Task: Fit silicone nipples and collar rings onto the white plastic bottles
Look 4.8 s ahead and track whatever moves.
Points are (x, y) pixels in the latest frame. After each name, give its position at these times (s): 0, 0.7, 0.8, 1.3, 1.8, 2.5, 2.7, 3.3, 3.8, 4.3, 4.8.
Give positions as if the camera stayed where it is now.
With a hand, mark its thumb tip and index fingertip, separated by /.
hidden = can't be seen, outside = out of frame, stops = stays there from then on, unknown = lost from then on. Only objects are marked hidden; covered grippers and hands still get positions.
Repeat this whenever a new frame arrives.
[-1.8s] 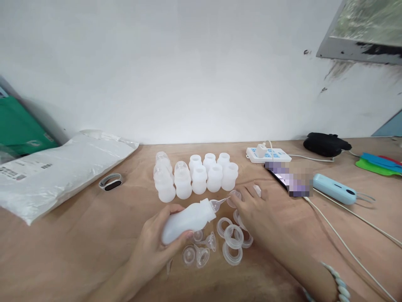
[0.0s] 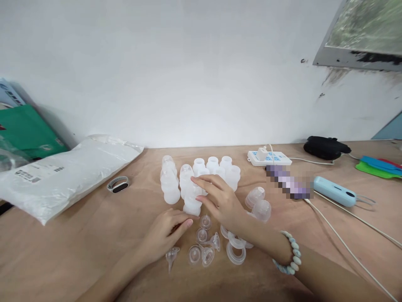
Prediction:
white plastic bottle with nipple: (193, 198) (186, 164) stops
clear dome cap: (194, 184) (185, 158) stops
clear silicone nipple: (171, 256) (171, 256) (171, 256) (171, 256) (176, 249) (215, 221) (222, 215) (225, 210) (224, 212) (230, 226) (233, 224)
clear collar ring: (236, 239) (236, 239) (236, 239) (236, 239) (238, 239) (221, 225) (224, 217) (221, 214) (219, 213) (220, 230) (220, 230)
left hand: (193, 218)/(201, 224) (187, 207)/(194, 208) (187, 206)/(194, 206) (192, 210)/(196, 205) (178, 279)/(186, 252) (217, 230)/(217, 218) (220, 227)/(219, 219) (226, 222)/(216, 208) (227, 226)/(225, 203) (231, 246)/(214, 233) (232, 249)/(214, 237)
right hand: (200, 194)/(188, 179) (229, 202)/(220, 192) (229, 203)/(221, 194) (228, 217)/(227, 220) (239, 255)/(234, 238) (216, 241)/(217, 224) (218, 234)/(223, 215) (217, 228)/(219, 217) (228, 213)/(222, 215) (235, 222)/(232, 229) (240, 222)/(238, 228)

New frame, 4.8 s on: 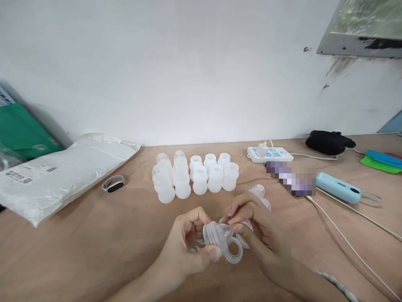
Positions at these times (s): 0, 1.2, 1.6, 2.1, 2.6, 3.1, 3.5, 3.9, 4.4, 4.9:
white plastic bottle: (200, 180) (200, 182) (195, 204) (196, 227) (205, 226) (204, 223) (204, 224) (209, 225) (203, 210) (200, 213)
clear dome cap: (259, 190) (259, 190) (259, 190) (259, 190) (259, 190) (259, 190) (259, 190) (259, 190) (259, 190) (243, 190)
clear silicone nipple: (221, 234) (236, 211) (238, 205) (232, 210) (234, 215) (235, 214) (235, 216) (232, 208) (229, 199) (229, 198)
clear collar ring: (212, 235) (229, 211) (230, 206) (226, 213) (227, 217) (226, 216) (226, 219) (229, 222) (220, 204) (221, 203)
left hand: (225, 256)/(209, 239) (198, 187)/(207, 182) (197, 211)/(203, 189) (208, 226)/(214, 205) (211, 236)/(216, 212) (211, 235)/(216, 216) (214, 236)/(215, 218) (212, 236)/(223, 225) (206, 215)/(210, 206) (207, 221)/(210, 204)
right hand: (236, 224)/(233, 231) (221, 224)/(222, 199) (224, 217)/(225, 195) (223, 226)/(217, 201) (231, 205)/(220, 191) (227, 213)/(222, 192) (225, 224)/(222, 209) (221, 211)/(227, 220) (257, 178)/(258, 176) (250, 183)/(244, 180)

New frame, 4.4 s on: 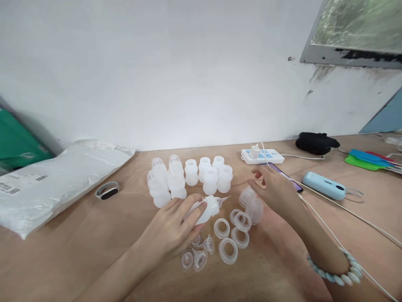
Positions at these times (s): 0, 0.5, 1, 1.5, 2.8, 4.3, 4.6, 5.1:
white plastic bottle: (199, 212) (194, 216) (192, 223) (198, 204) (191, 184) stops
clear dome cap: (251, 192) (237, 192) (222, 207) (220, 183) (194, 170) stops
clear silicone nipple: (223, 200) (223, 200) (220, 208) (219, 184) hidden hidden hidden hidden
clear collar ring: (214, 206) (215, 204) (212, 211) (213, 190) hidden hidden hidden hidden
clear silicone nipple: (199, 225) (199, 225) (199, 225) (199, 225) (199, 223) (207, 223) stops
clear collar ring: (222, 228) (222, 228) (222, 228) (222, 228) (222, 229) (207, 225) stops
left hand: (201, 217)/(205, 208) (202, 223)/(205, 206) (201, 227)/(206, 211) (199, 215)/(198, 196) (194, 225)/(206, 222) (211, 234)/(211, 224) (211, 235)/(211, 217) (205, 219)/(209, 207)
right hand: (250, 179)/(251, 178) (242, 185)/(237, 181) (227, 205)/(222, 199) (220, 188)/(216, 174) (220, 235)/(223, 230) (205, 213)/(206, 221) (205, 232)/(205, 220) (210, 188)/(208, 190)

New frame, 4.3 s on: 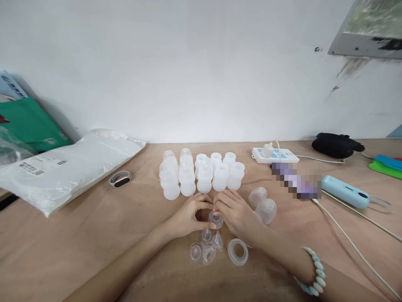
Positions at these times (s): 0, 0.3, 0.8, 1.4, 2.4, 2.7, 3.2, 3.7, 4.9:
white plastic bottle: (200, 161) (200, 161) (200, 161) (200, 161) (198, 196) (198, 197) (203, 206) (205, 208) (208, 209)
clear silicone nipple: (215, 218) (216, 217) (216, 218) (215, 218) (216, 218) (233, 191) (232, 194) (235, 198) (236, 198)
clear collar ring: (215, 220) (216, 219) (216, 220) (215, 220) (216, 220) (228, 190) (225, 197) (227, 201) (228, 201)
left hand: (219, 229)/(220, 220) (219, 230)/(220, 213) (214, 214)/(218, 202) (211, 209)/(215, 204) (196, 202)/(194, 193) (197, 201)/(195, 194) (201, 205)/(202, 202) (204, 209)/(203, 203) (205, 210)/(206, 204)
right hand: (214, 208)/(215, 216) (212, 227)/(213, 215) (221, 183)/(219, 185) (206, 160)/(195, 157) (216, 232)/(215, 218) (229, 198)/(225, 186) (228, 203)/(221, 191) (229, 200)/(225, 184) (226, 208)/(225, 197)

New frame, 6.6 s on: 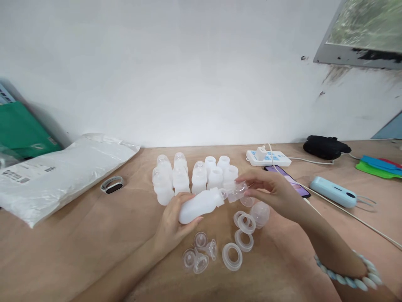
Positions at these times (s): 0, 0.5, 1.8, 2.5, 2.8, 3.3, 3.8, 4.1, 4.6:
white plastic bottle: (199, 206) (199, 212) (203, 213) (205, 197) (202, 188) (196, 163) stops
clear dome cap: (236, 191) (223, 200) (231, 205) (206, 187) (203, 174) (196, 157) stops
clear silicone nipple: (226, 193) (224, 199) (232, 205) hidden hidden hidden hidden hidden hidden
clear collar ring: (219, 197) (216, 203) (222, 208) hidden hidden hidden hidden hidden hidden
clear silicone nipple: (201, 240) (201, 240) (201, 240) (201, 240) (201, 240) (201, 240) (201, 240) (200, 239) (208, 216)
clear collar ring: (232, 256) (232, 256) (232, 256) (232, 256) (232, 256) (232, 256) (232, 256) (232, 255) (209, 214)
left hand: (198, 214)/(196, 199) (198, 219)/(195, 204) (204, 222)/(202, 205) (205, 223)/(214, 222) (203, 213)/(211, 210) (201, 206)/(207, 199) (207, 222)/(209, 223) (206, 252)/(210, 241) (207, 227)/(211, 205)
right hand: (242, 191)/(235, 185) (229, 198)/(223, 194) (218, 217)/(218, 199) (212, 206)/(210, 193) (213, 206)/(209, 191) (222, 199)/(216, 197) (222, 213)/(223, 216) (233, 266)/(232, 249) (212, 224)/(202, 207)

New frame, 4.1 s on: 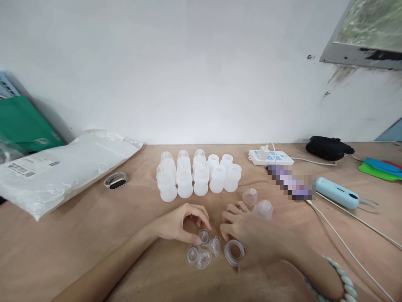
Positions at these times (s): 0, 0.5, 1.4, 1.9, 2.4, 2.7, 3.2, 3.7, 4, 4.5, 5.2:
white plastic bottle: (217, 179) (217, 179) (217, 179) (217, 180) (204, 202) (196, 195) (199, 198) (203, 206) stops
clear silicone nipple: (203, 236) (211, 213) (209, 220) (209, 225) (209, 225) (209, 225) (236, 181) (230, 197) (232, 195) (233, 199) (231, 201)
clear collar ring: (234, 252) (212, 211) (209, 221) (209, 227) (209, 227) (209, 227) (230, 182) (224, 199) (224, 197) (224, 202) (223, 202)
left hand: (209, 248)/(213, 238) (209, 224)/(213, 202) (214, 233)/(212, 223) (214, 242)/(218, 207) (207, 218)/(202, 190) (196, 208)/(189, 188) (194, 209)/(190, 193) (194, 213)/(195, 200) (195, 212)/(194, 200) (195, 214)/(196, 201) (190, 210)/(194, 201)
right hand: (235, 262)/(234, 246) (214, 221)/(205, 205) (209, 212)/(210, 222) (223, 188)/(219, 189) (227, 194)/(221, 197) (212, 217)/(211, 205) (230, 187)/(229, 176) (223, 196)/(220, 194) (226, 203)/(224, 183) (224, 198)/(223, 191) (219, 215)/(220, 200)

